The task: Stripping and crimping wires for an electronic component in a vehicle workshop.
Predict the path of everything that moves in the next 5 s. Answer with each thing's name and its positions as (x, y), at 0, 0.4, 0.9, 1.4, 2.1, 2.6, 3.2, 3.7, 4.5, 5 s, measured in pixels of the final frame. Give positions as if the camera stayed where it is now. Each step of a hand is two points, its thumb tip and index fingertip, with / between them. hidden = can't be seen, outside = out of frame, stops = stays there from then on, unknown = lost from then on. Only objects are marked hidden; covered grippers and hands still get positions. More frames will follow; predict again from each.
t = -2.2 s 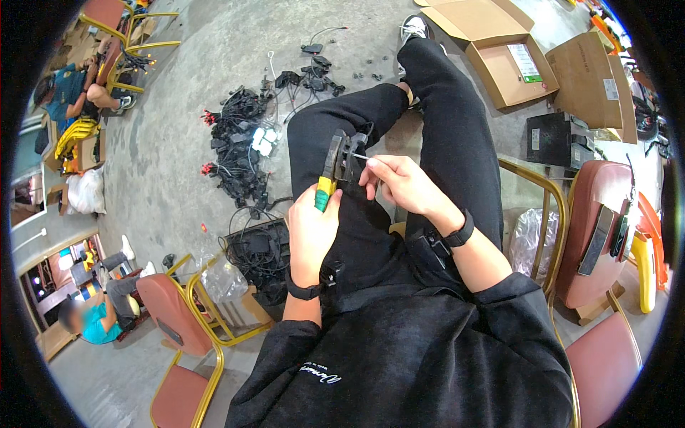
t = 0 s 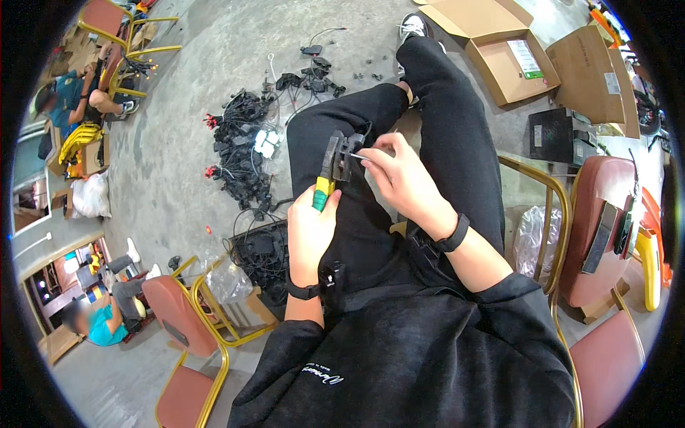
right hand: (366, 165)/(364, 158) (366, 161)/(357, 173) (371, 157)/(359, 174) (368, 162)/(370, 153) (368, 166)/(366, 155) (369, 157)/(356, 173) (378, 155)/(363, 167) (367, 162)/(361, 164) (369, 157)/(357, 176) (368, 159)/(360, 175)

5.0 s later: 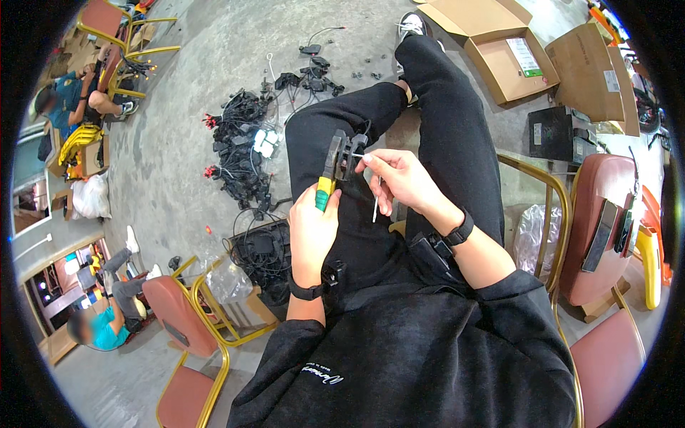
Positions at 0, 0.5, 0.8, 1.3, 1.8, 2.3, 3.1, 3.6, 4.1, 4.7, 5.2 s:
right hand: (367, 158)/(359, 174) (366, 163)/(366, 155) (365, 166)/(363, 156) (364, 158)/(362, 179) (372, 152)/(369, 177) (367, 162)/(364, 165) (365, 161)/(359, 172) (367, 162)/(357, 172) (367, 164)/(365, 156) (372, 154)/(359, 174) (364, 166)/(365, 156)

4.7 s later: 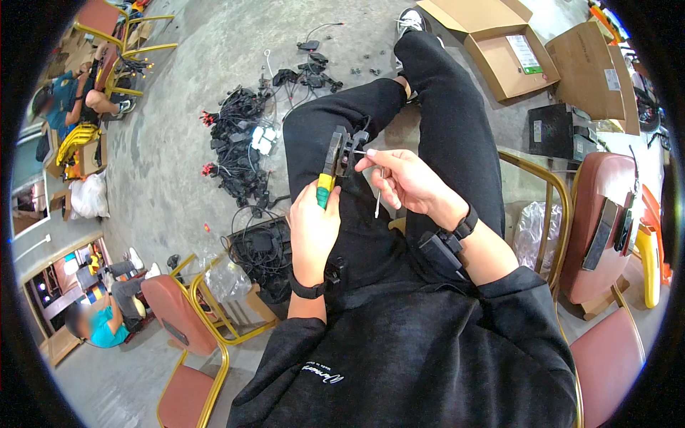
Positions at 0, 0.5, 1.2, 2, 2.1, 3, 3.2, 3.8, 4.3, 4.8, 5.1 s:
silver hex key: (364, 153) (360, 153) (364, 153) (359, 152) (359, 152) (363, 153) (360, 154) (360, 150) (363, 152) (372, 174) (382, 168)
right hand: (372, 150)/(359, 171) (364, 163)/(364, 153) (371, 152)/(358, 172) (364, 158)/(363, 172) (363, 157)/(360, 177) (369, 151)/(359, 175) (363, 162)/(358, 180) (369, 159)/(368, 151) (369, 152)/(359, 173) (362, 158)/(355, 184) (360, 161)/(356, 186)

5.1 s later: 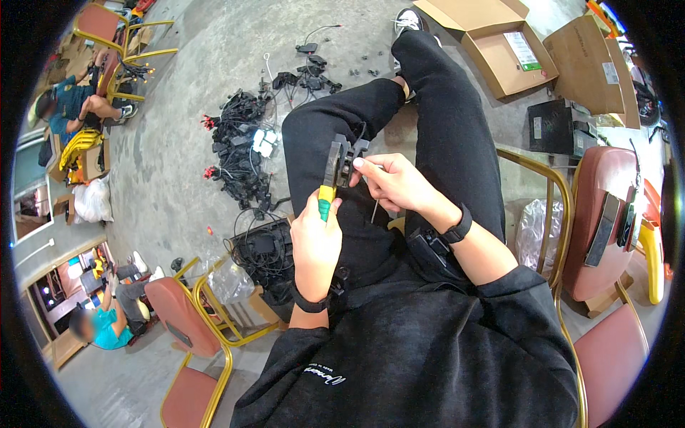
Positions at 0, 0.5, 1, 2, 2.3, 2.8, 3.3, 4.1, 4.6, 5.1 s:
silver hex key: (379, 167) (371, 164) (368, 169) (367, 169) (367, 169) (369, 167) (364, 158) stops
right hand: (357, 161)/(354, 186) (350, 170)/(351, 166) (345, 174)/(348, 172) (346, 172)/(351, 177) (346, 172)/(352, 177) (348, 169)/(354, 174) (365, 158)/(362, 176) (372, 162)/(364, 152) (367, 159)/(362, 164) (367, 153)/(358, 174)

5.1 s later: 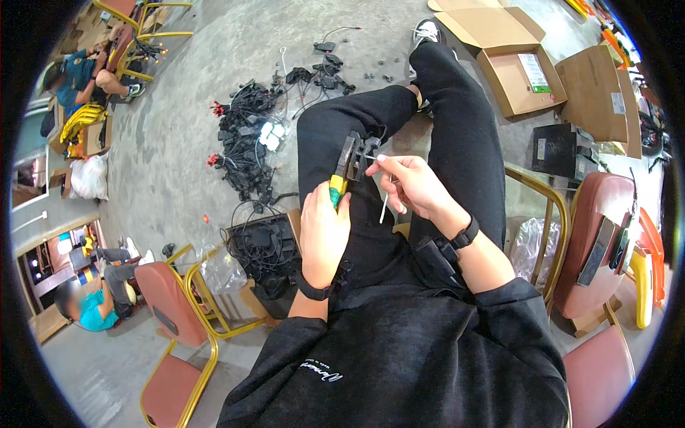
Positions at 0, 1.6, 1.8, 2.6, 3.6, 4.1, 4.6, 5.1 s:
right hand: (381, 156)/(370, 175) (379, 158)/(384, 188) (380, 154)/(391, 182) (373, 163)/(385, 166) (384, 153)/(401, 169) (373, 163)/(381, 168) (375, 158)/(387, 188) (374, 162)/(379, 185)

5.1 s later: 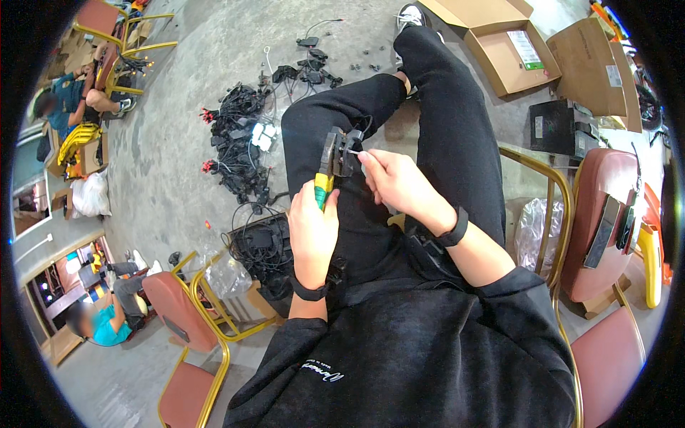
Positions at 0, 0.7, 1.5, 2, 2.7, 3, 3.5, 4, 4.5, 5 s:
silver hex key: (356, 153) (357, 153) (356, 153) (361, 154) (359, 154) (358, 154) (359, 152) (357, 152) (359, 152) (377, 155)
right hand: (361, 155)/(368, 178) (363, 150)/(366, 181) (360, 157)/(364, 176) (369, 148)/(367, 172) (365, 164)/(367, 159) (360, 158)/(358, 178) (364, 153)/(358, 176) (362, 157)/(360, 171) (368, 150)/(357, 171) (355, 160)/(359, 153)

